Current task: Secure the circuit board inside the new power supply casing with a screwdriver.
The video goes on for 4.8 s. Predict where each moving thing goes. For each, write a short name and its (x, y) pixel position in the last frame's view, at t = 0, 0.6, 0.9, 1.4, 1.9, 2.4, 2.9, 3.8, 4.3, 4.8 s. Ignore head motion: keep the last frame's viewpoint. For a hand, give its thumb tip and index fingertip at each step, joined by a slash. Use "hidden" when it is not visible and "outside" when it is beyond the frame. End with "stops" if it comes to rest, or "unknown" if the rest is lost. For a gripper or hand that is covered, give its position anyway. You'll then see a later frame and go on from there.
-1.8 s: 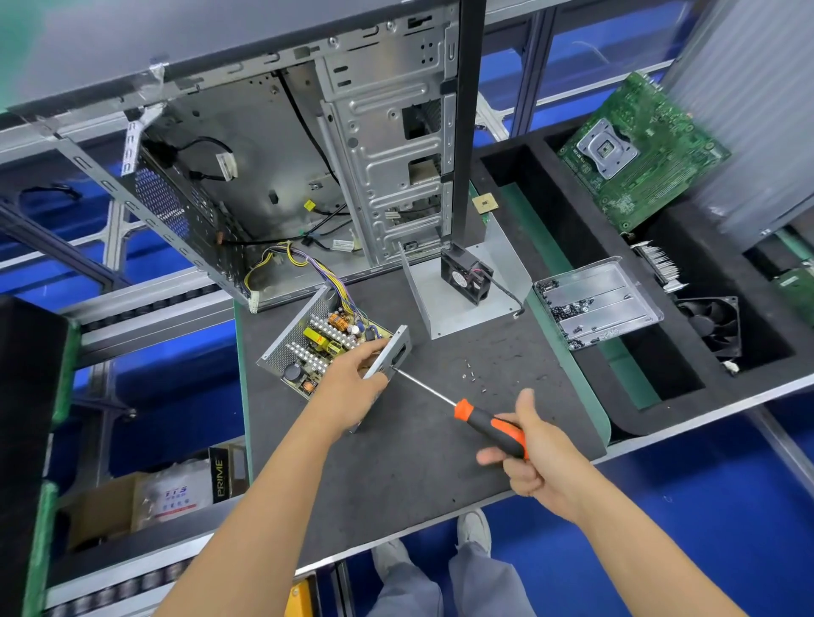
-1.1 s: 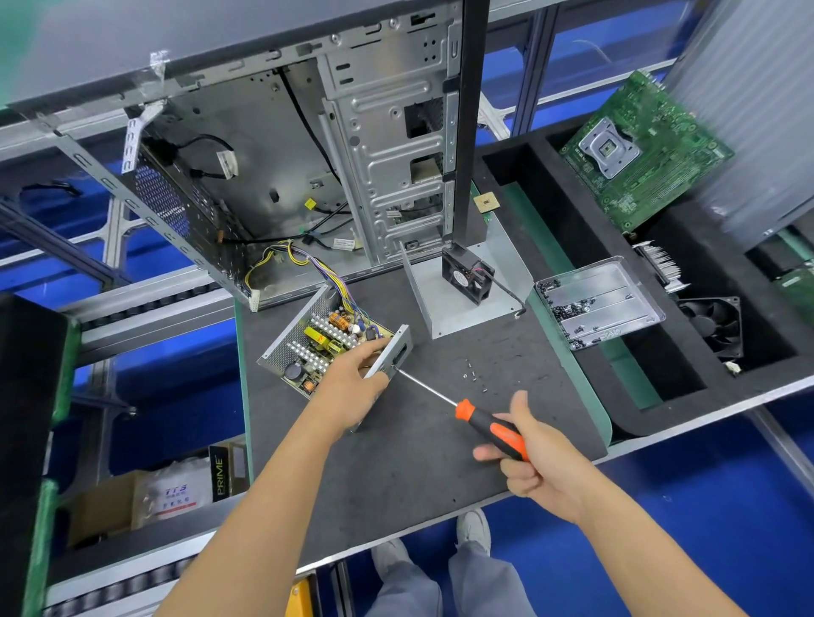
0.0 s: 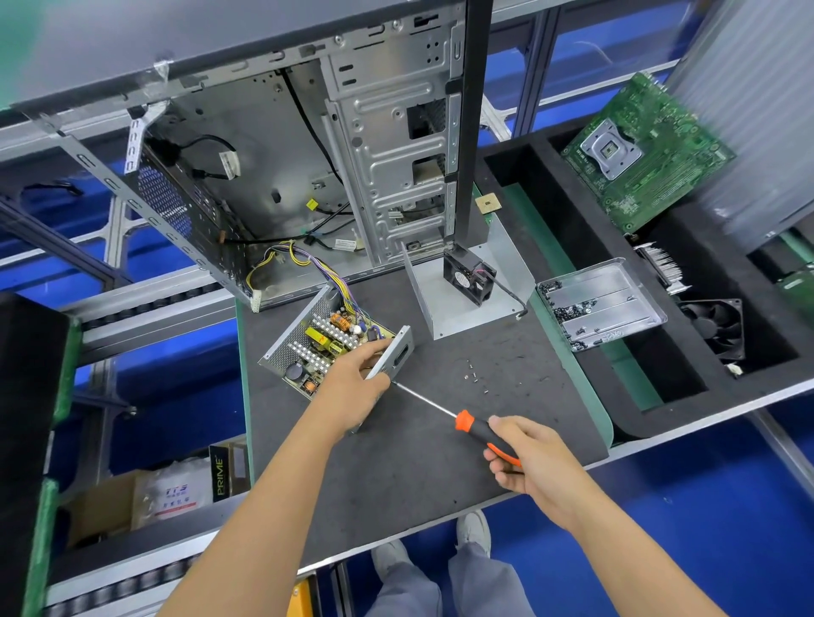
orange and black screwdriver: (467, 422) (469, 412) (469, 413) (468, 415) (467, 415) (469, 411) (465, 418) (471, 409) (469, 415) (473, 405)
right hand: (489, 418)/(480, 434) (493, 410)/(483, 426) (494, 411)/(483, 426) (492, 409)/(482, 427) (497, 399)/(477, 418) (511, 397)/(487, 422) (489, 422)/(486, 424) (499, 414)/(496, 418) (501, 425)/(499, 407) (531, 392)/(495, 422)

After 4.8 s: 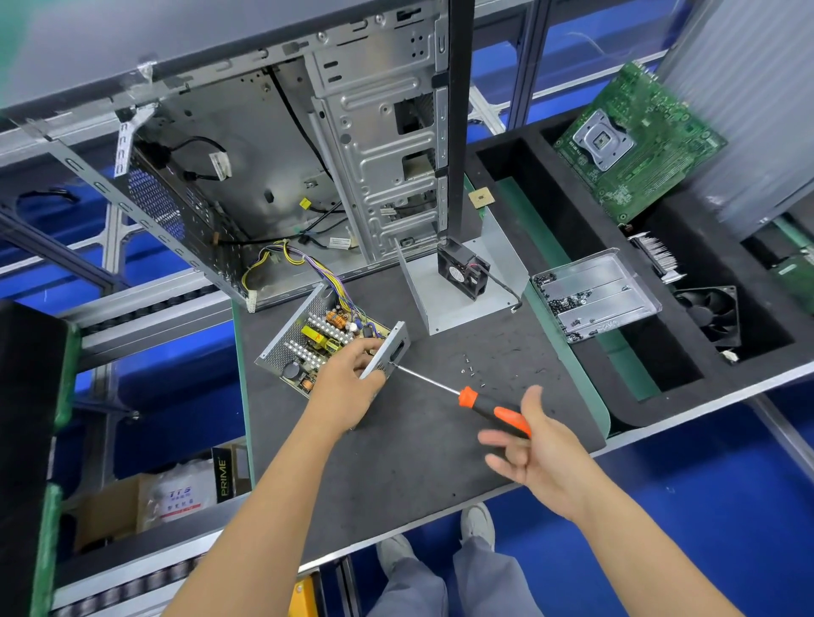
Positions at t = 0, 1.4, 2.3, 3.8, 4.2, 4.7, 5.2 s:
orange and black screwdriver: (469, 398) (491, 412) (536, 376) (398, 323) (368, 335) (367, 339) (378, 349)
left hand: (381, 373)/(391, 342) (405, 381)/(405, 376) (473, 380)/(464, 364) (381, 404)/(370, 374) (377, 409)/(367, 385) stops
right hand: (527, 384)/(492, 415) (528, 412)/(529, 433) (571, 385)/(572, 403) (395, 302)/(407, 307) (351, 328)/(378, 330) (346, 346)/(370, 344) (361, 354)/(384, 350)

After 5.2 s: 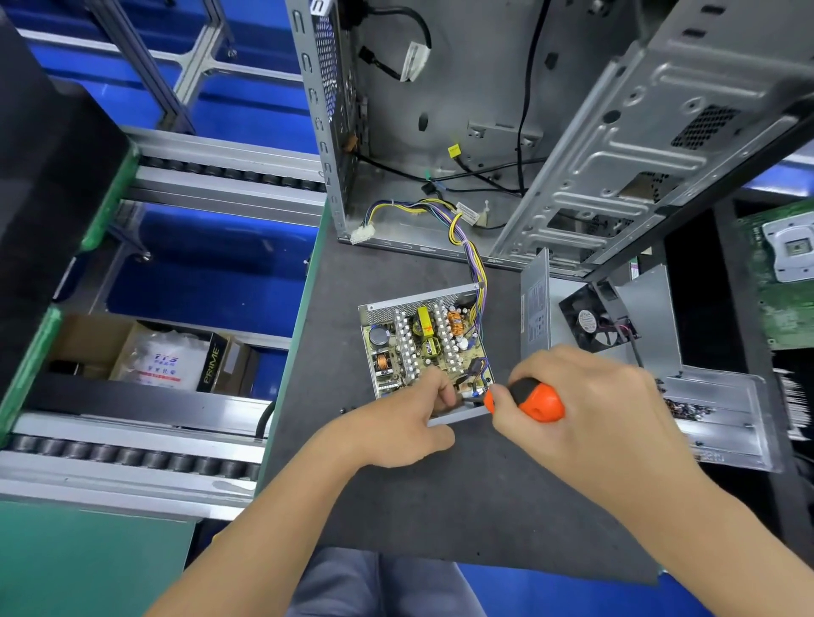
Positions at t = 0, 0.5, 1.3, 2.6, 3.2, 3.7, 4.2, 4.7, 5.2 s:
orange and black screwdriver: (519, 396) (512, 374) (500, 398) (514, 387) (520, 358) (524, 345) (526, 354) (526, 354) (527, 371)
left hand: (448, 430)/(450, 409) (448, 435)/(455, 405) (445, 433)/(448, 410) (472, 427)/(463, 390) (519, 387)/(528, 338) (509, 383)/(528, 316) (549, 395)/(510, 351) (542, 388)/(519, 350) (512, 384)/(528, 351)
right hand: (497, 392)/(521, 399) (453, 379)/(533, 374) (480, 354)/(506, 333) (506, 384)/(517, 345) (486, 392)/(507, 344) (503, 358)/(515, 325) (476, 372)/(565, 358) (495, 379)/(525, 331) (545, 358)/(517, 353)

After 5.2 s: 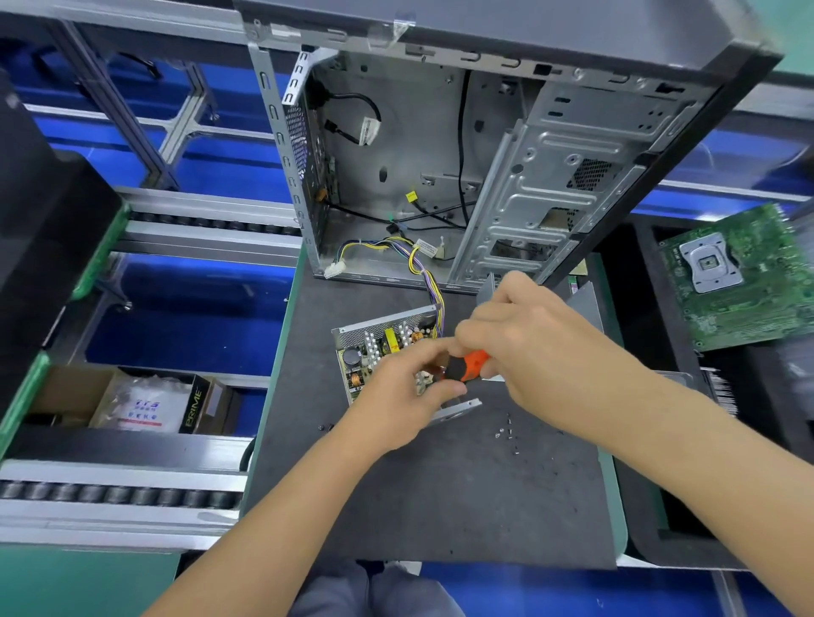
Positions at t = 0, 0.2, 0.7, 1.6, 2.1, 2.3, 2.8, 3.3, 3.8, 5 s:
orange and black screwdriver: (466, 366) (467, 354) (462, 374) (451, 375) (461, 366) (453, 377) (455, 382) (456, 390) (478, 375) (565, 358)
left hand: (462, 384)/(470, 354) (471, 391)/(463, 359) (470, 399)/(462, 374) (486, 400)/(470, 350) (475, 393)/(454, 371) (472, 394)/(466, 354) (470, 400)/(467, 361) (376, 368)/(383, 352) (374, 378)/(381, 366) (500, 447)/(502, 441)
right hand: (479, 355)/(457, 353) (434, 381)/(481, 341) (445, 402)/(452, 353) (435, 371)/(463, 348) (427, 377)/(472, 349) (464, 371)/(455, 344) (449, 380)/(457, 357) (453, 380)/(455, 354) (495, 361)/(499, 358) (620, 356)/(611, 355)

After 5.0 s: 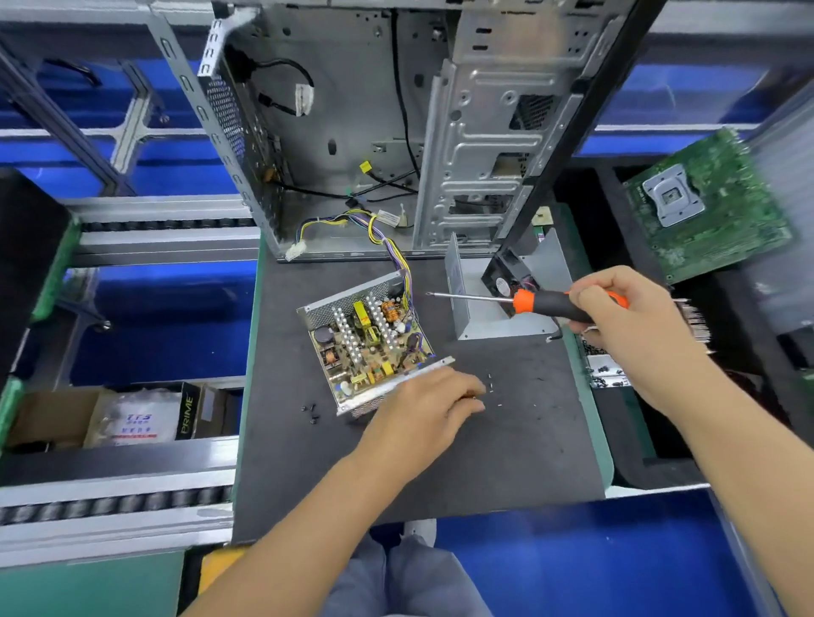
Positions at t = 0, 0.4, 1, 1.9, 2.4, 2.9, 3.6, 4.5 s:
orange and black screwdriver: (527, 302) (554, 335) (540, 337) (494, 330) (488, 323) (468, 320) hidden (446, 297)
left hand: (475, 398)/(477, 392) (482, 404)/(473, 405) (487, 411)/(475, 398) (452, 384)/(416, 353) (456, 382)/(416, 358) (456, 382)/(419, 358) (438, 337)/(439, 328) (448, 322)/(456, 301)
right hand: (579, 291)/(570, 291) (601, 327)/(596, 329) (584, 329)/(583, 326) (511, 319)/(524, 313) (499, 308)/(516, 310) (460, 284)/(517, 296) (415, 285)/(408, 264) (445, 311)/(442, 282)

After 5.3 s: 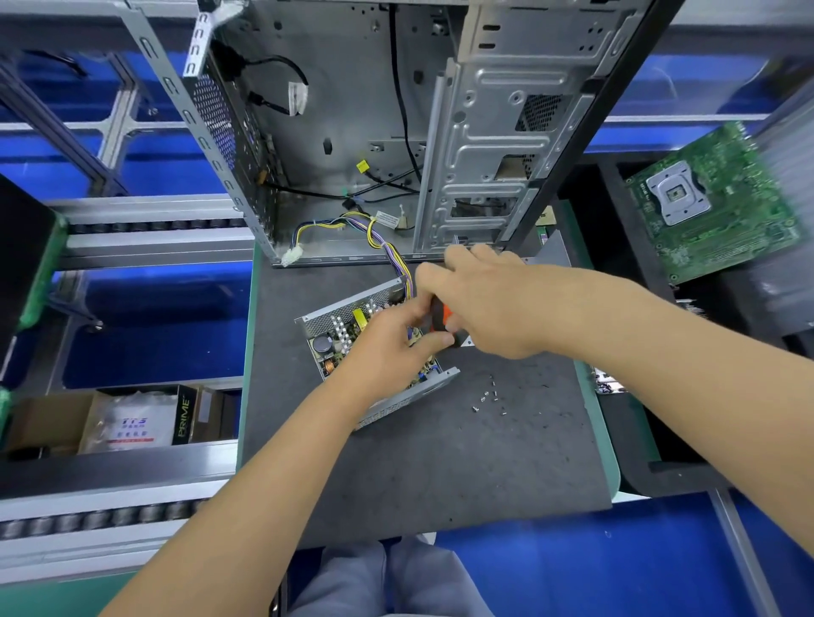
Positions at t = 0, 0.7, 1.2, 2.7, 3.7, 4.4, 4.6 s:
orange and black screwdriver: (445, 317) (450, 317) (449, 321) (455, 315) (460, 321) stops
left hand: (444, 336)/(447, 322) (456, 343)/(457, 316) (473, 341)/(441, 325) (476, 342)/(450, 321) (452, 342)/(457, 318) (463, 341)/(462, 323) (478, 346)/(451, 324)
right hand: (451, 319)/(437, 300) (456, 326)/(448, 301) (424, 300)/(466, 281) (427, 310)/(468, 282) (466, 329)/(447, 318) (459, 332)/(453, 307) (437, 303)/(480, 278)

